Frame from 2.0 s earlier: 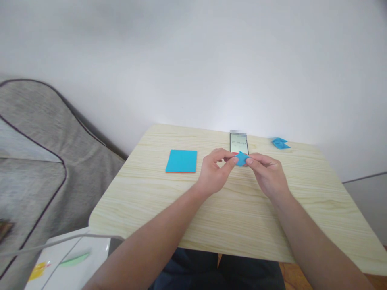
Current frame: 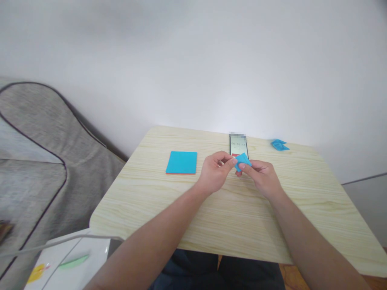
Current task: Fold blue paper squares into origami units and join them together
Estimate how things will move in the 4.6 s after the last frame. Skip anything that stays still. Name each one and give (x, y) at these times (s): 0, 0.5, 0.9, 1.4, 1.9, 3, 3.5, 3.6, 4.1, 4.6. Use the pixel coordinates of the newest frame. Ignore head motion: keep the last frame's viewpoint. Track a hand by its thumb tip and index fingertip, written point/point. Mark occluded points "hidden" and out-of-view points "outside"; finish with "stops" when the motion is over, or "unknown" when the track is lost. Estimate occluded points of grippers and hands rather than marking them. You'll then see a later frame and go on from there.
blue folded origami paper: (242, 161) (239, 159) (239, 158) (243, 164) (246, 169) (236, 194) stops
left hand: (239, 159)/(235, 165) (237, 158)/(233, 164) (235, 157)/(234, 159) (239, 166)/(240, 163) (240, 172)/(243, 167) (232, 198)/(237, 194) (229, 194)/(230, 195) (229, 194)/(228, 195) (230, 189)/(227, 193) (230, 189)/(226, 193)
right hand: (240, 166)/(239, 174) (246, 161)/(243, 166) (245, 162)/(243, 161) (248, 166)/(245, 162) (251, 176)/(251, 168) (243, 201)/(238, 196) (243, 195)/(240, 196) (243, 193)/(240, 195) (240, 190)/(241, 194) (237, 190)/(241, 195)

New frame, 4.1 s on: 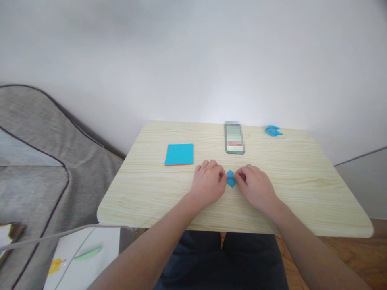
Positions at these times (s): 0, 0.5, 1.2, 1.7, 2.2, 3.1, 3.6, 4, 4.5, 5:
blue folded origami paper: (230, 179) (230, 179) (231, 179) (231, 179) (230, 179) (231, 172) (232, 174) (231, 174) (230, 171) (228, 171)
left hand: (226, 174)/(224, 178) (226, 175)/(223, 179) (225, 176)/(227, 172) (224, 175)/(229, 173) (224, 184)/(230, 173) (225, 173)/(228, 173) (222, 174)/(230, 166) (224, 174)/(227, 175) (224, 174)/(225, 176) (222, 173)/(222, 175)
right hand: (235, 175)/(237, 179) (233, 175)/(237, 179) (237, 176)/(238, 177) (239, 180)/(232, 176) (237, 183)/(233, 174) (234, 174)/(234, 173) (234, 169)/(230, 164) (236, 167)/(236, 163) (237, 175)/(235, 176) (236, 174)/(235, 174)

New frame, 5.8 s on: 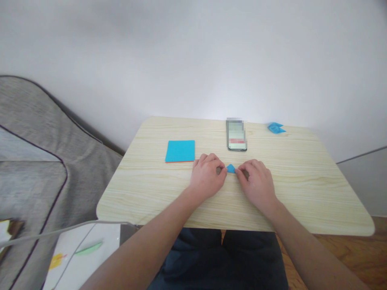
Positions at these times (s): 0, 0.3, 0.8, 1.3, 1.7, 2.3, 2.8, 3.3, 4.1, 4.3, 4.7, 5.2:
blue folded origami paper: (231, 169) (231, 169) (231, 169) (231, 168) (231, 169) (230, 168) (230, 171) (227, 168) (232, 143) (230, 141) (234, 147) (234, 149)
left hand: (225, 168)/(224, 171) (225, 168)/(224, 171) (225, 168)/(223, 171) (225, 167)/(229, 166) (224, 166)/(228, 167) (224, 166)/(230, 164) (223, 160)/(226, 161) (217, 165)/(225, 160) (230, 143)/(231, 147) (229, 141)/(230, 144) (233, 146)/(233, 145) (235, 145)/(233, 146)
right hand: (237, 170)/(239, 173) (236, 171)/(239, 173) (237, 169)/(240, 172) (238, 170)/(234, 169) (241, 172)/(233, 169) (232, 170)/(232, 164) (235, 165)/(235, 165) (239, 169)/(232, 165) (233, 148)/(233, 145) (236, 144)/(237, 141) (237, 147)/(236, 148) (237, 148)/(234, 154)

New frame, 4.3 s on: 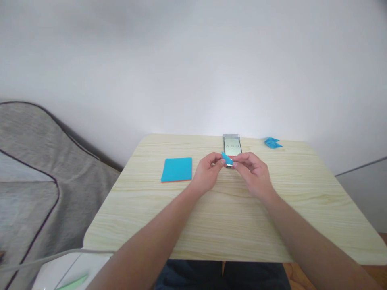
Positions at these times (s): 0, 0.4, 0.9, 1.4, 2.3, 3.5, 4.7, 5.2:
blue folded origami paper: (227, 160) (231, 166) (232, 168) (233, 169) (235, 172) (232, 169) (230, 172) (230, 175)
left hand: (226, 160)/(227, 162) (230, 165)/(230, 164) (231, 166)/(230, 166) (230, 165)/(231, 163) (236, 172)/(235, 166) (231, 167)/(229, 166) (226, 169)/(228, 170) (226, 175)/(231, 176)
right hand: (234, 164)/(234, 160) (234, 167)/(233, 168) (234, 168)/(232, 173) (235, 169)/(233, 174) (232, 170)/(234, 175) (233, 171)/(232, 178) (229, 176)/(230, 178) (233, 177)/(231, 177)

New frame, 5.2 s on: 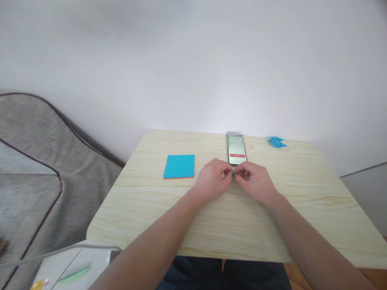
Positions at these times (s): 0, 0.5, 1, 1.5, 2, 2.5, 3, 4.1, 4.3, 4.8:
left hand: (230, 173)/(234, 175) (232, 175)/(233, 179) (230, 174)/(232, 178) (226, 173)/(228, 175) (226, 176)/(233, 175) (226, 177)/(230, 176) (227, 177)/(229, 176) (223, 177)/(229, 176) (223, 177)/(228, 176) (225, 174)/(229, 172)

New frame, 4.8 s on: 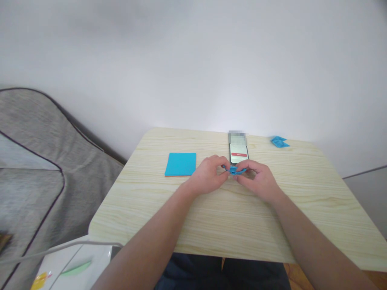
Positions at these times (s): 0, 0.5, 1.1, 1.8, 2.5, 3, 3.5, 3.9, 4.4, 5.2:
left hand: (227, 173)/(231, 171) (232, 169)/(230, 169) (232, 170)/(229, 169) (231, 167)/(229, 161) (232, 170)/(233, 169) (233, 169)/(230, 175) (234, 165)/(228, 171) (231, 164)/(226, 169) (232, 164)/(227, 169) (230, 162)/(226, 168)
right hand: (237, 177)/(237, 172) (237, 171)/(239, 169) (235, 172)/(241, 169) (238, 169)/(241, 162) (235, 172)/(237, 172) (236, 170)/(237, 171) (237, 168)/(238, 175) (241, 164)/(240, 172) (242, 165)/(242, 175) (246, 163)/(245, 173)

